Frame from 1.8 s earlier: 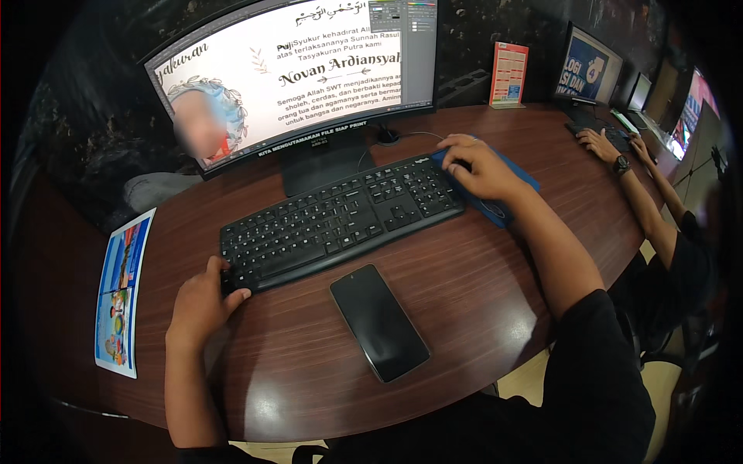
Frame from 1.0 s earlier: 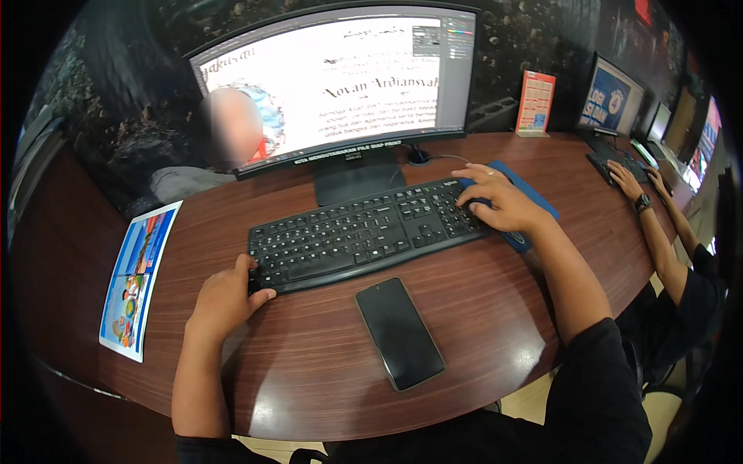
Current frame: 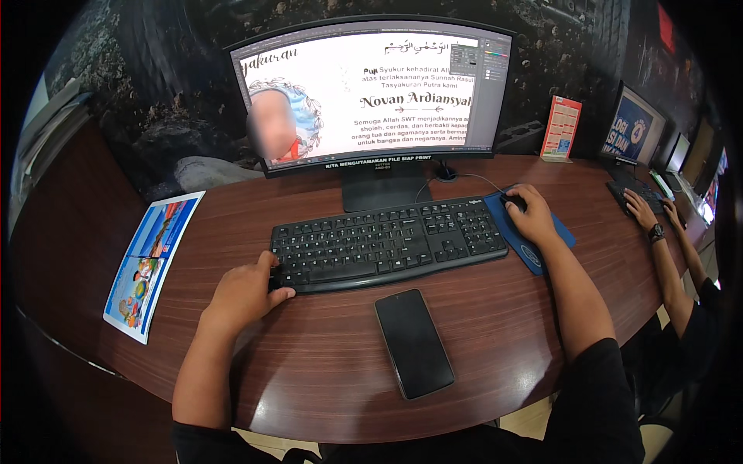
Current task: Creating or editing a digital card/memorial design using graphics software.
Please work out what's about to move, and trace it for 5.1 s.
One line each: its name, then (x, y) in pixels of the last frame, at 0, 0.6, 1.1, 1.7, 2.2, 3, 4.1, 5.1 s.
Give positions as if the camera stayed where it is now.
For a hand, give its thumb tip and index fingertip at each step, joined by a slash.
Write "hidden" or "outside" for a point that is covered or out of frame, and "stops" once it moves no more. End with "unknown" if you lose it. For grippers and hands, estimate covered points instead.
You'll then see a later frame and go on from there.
left hand: (290, 294)/(270, 264) (290, 295)/(270, 265) (290, 294)/(270, 265) (290, 295)/(270, 264) (286, 292)/(269, 265) (271, 280)/(265, 259) (297, 289)/(264, 232) (320, 296)/(326, 269)

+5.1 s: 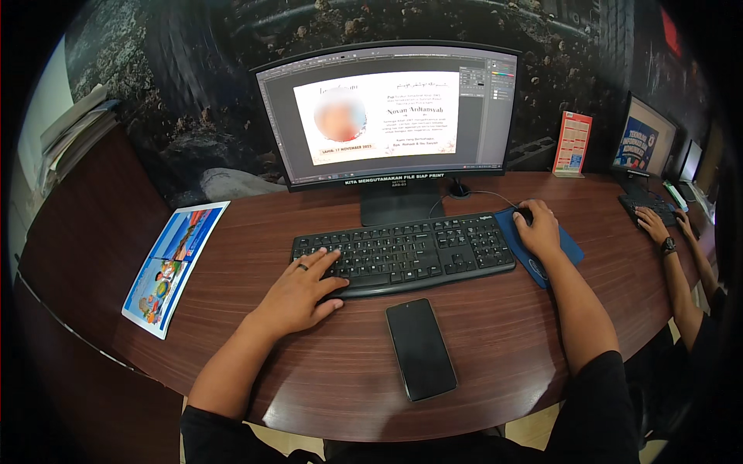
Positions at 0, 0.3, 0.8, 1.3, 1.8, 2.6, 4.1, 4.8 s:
left hand: (336, 302)/(342, 278) (305, 276)/(310, 260) (300, 276)/(314, 255) (307, 272)/(326, 235) (304, 269)/(321, 232) (295, 269)/(303, 237) (302, 278)/(307, 255) (313, 301)/(292, 250)
right hand: (519, 217)/(523, 206) (494, 219)/(497, 206) (391, 246)/(388, 235) (386, 256)/(363, 242) (403, 251)/(377, 242) (401, 247)/(384, 250) (402, 239)/(397, 241) (400, 240)/(395, 242)

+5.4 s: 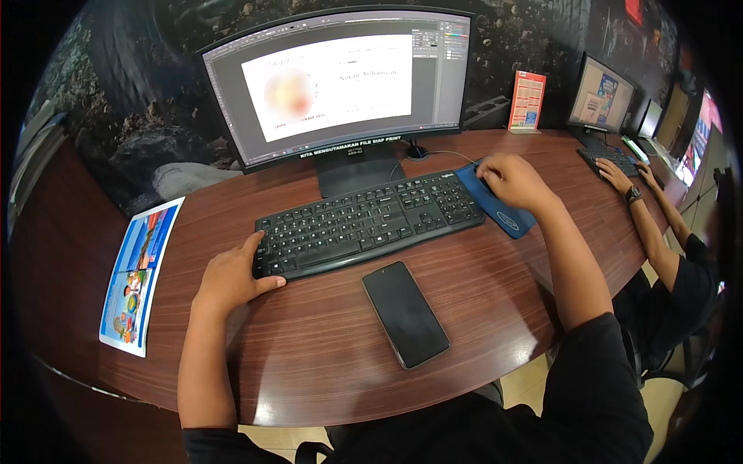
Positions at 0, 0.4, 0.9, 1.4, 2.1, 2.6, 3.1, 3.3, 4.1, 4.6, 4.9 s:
left hand: (283, 284)/(257, 235) (264, 269)/(253, 234) (258, 271)/(261, 236) (259, 271)/(261, 238) (259, 271)/(262, 238) (259, 272)/(262, 239) (272, 272)/(259, 236) (283, 284)/(258, 236) (284, 284)/(258, 237) (313, 290)/(318, 262) (314, 288)/(315, 261)
right hand: (485, 175)/(480, 176) (495, 162)/(495, 156) (481, 177)/(481, 167) (482, 177)/(481, 167) (481, 176)/(481, 167) (480, 176)/(480, 168) (482, 176)/(483, 167) stops

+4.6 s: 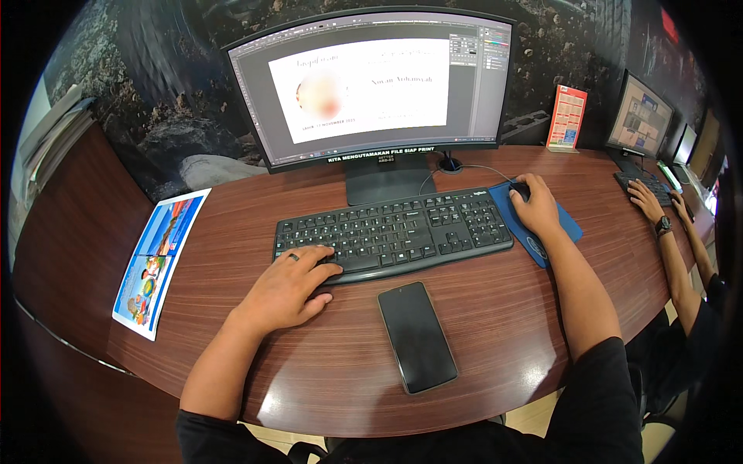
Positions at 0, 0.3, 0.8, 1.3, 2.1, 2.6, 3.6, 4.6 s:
left hand: (327, 298)/(335, 271) (329, 296)/(333, 269) (323, 283)/(320, 255) (323, 274)/(309, 224) (315, 279)/(312, 221) (316, 278)/(311, 222) (316, 283)/(306, 218) (282, 255)/(303, 218)
right hand: (514, 193)/(519, 180) (513, 193)/(519, 180) (514, 190)/(519, 177) (388, 236)/(371, 229) (388, 240)/(367, 237) (384, 234)/(368, 233) (387, 233)/(368, 227) (366, 253)/(344, 231)

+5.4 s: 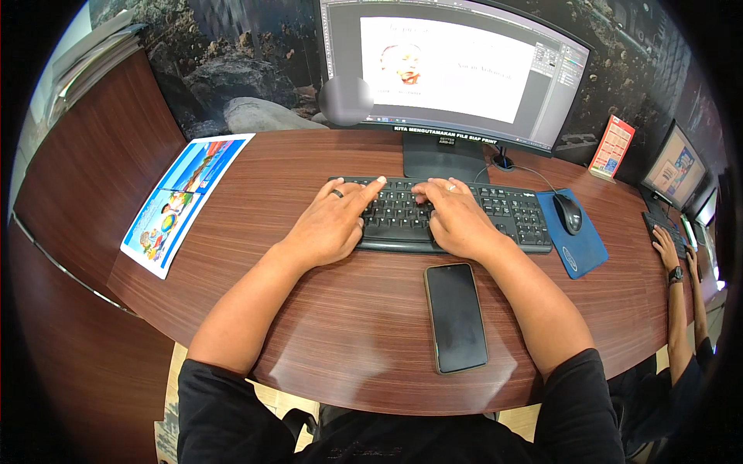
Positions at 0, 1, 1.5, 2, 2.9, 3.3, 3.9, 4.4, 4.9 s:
left hand: (353, 217)/(380, 176) (330, 216)/(354, 171) (325, 211)/(350, 175) (318, 227)/(350, 186) (320, 218)/(353, 179) (325, 225)/(359, 183) (330, 222)/(363, 175) (342, 219)/(372, 174) (338, 223)/(354, 175)
right hand: (441, 214)/(418, 192) (414, 235)/(404, 234) (420, 219)/(411, 217) (447, 193)/(437, 193) (421, 229)/(410, 228) (448, 202)/(436, 198) (415, 224)/(397, 198) (409, 223)/(394, 189) (476, 194)/(466, 190)

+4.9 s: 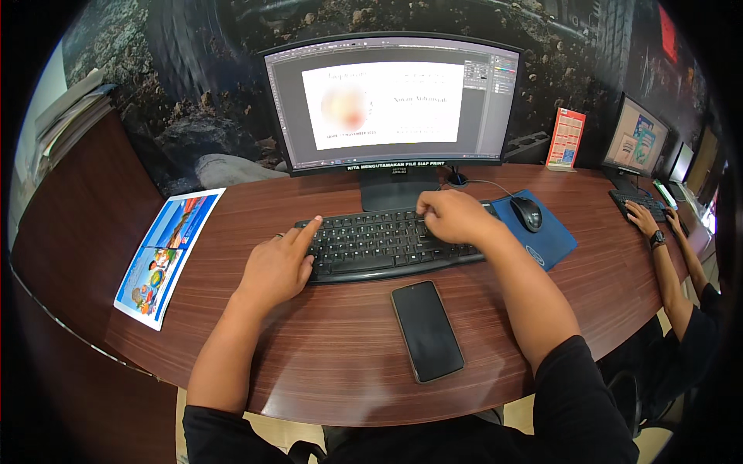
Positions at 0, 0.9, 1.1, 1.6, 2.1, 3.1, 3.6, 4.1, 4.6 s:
left hand: (308, 261)/(315, 217) (318, 280)/(295, 231) (319, 280)/(296, 232) (322, 277)/(301, 229) (321, 278)/(316, 236) (321, 275)/(314, 225) (314, 266)/(323, 218) (306, 261)/(323, 216) (309, 261)/(324, 221)
right hand: (431, 214)/(422, 212) (436, 222)/(425, 222) (427, 226)/(417, 226) (379, 270)/(375, 231) (381, 271)/(377, 230) (389, 269)/(386, 223) (368, 270)/(354, 223) (367, 270)/(361, 257) (371, 272)/(371, 254)

